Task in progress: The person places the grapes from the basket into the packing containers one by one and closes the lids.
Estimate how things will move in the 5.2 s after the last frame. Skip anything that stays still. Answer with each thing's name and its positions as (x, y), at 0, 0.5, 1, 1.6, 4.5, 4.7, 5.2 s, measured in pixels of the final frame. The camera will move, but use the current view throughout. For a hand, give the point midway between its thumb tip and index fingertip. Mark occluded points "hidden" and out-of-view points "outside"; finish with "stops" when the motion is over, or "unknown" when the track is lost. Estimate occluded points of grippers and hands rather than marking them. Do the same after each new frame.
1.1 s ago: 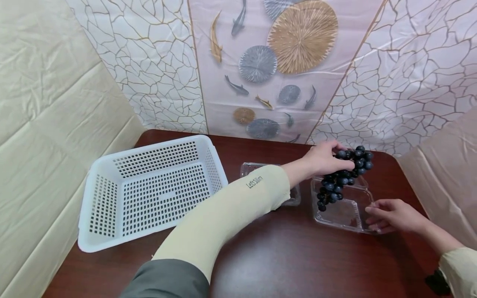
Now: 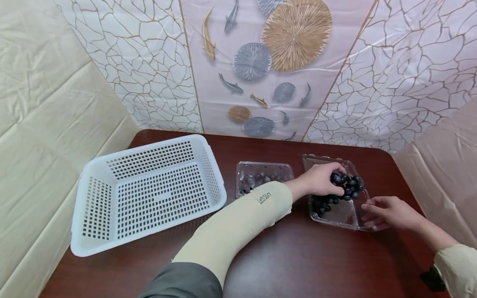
bunch of black grapes: (337, 191) (338, 197) (335, 205) (337, 209) (335, 201) stops
left hand: (348, 183) (349, 189) (351, 196) (355, 207) unknown

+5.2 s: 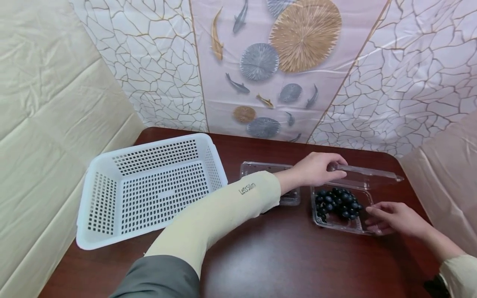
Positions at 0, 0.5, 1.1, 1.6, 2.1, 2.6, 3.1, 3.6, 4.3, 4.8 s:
left hand: (350, 170) (349, 191) (344, 214) (340, 219) unknown
right hand: (370, 211) (376, 209) (391, 208) (389, 228) (384, 231) stops

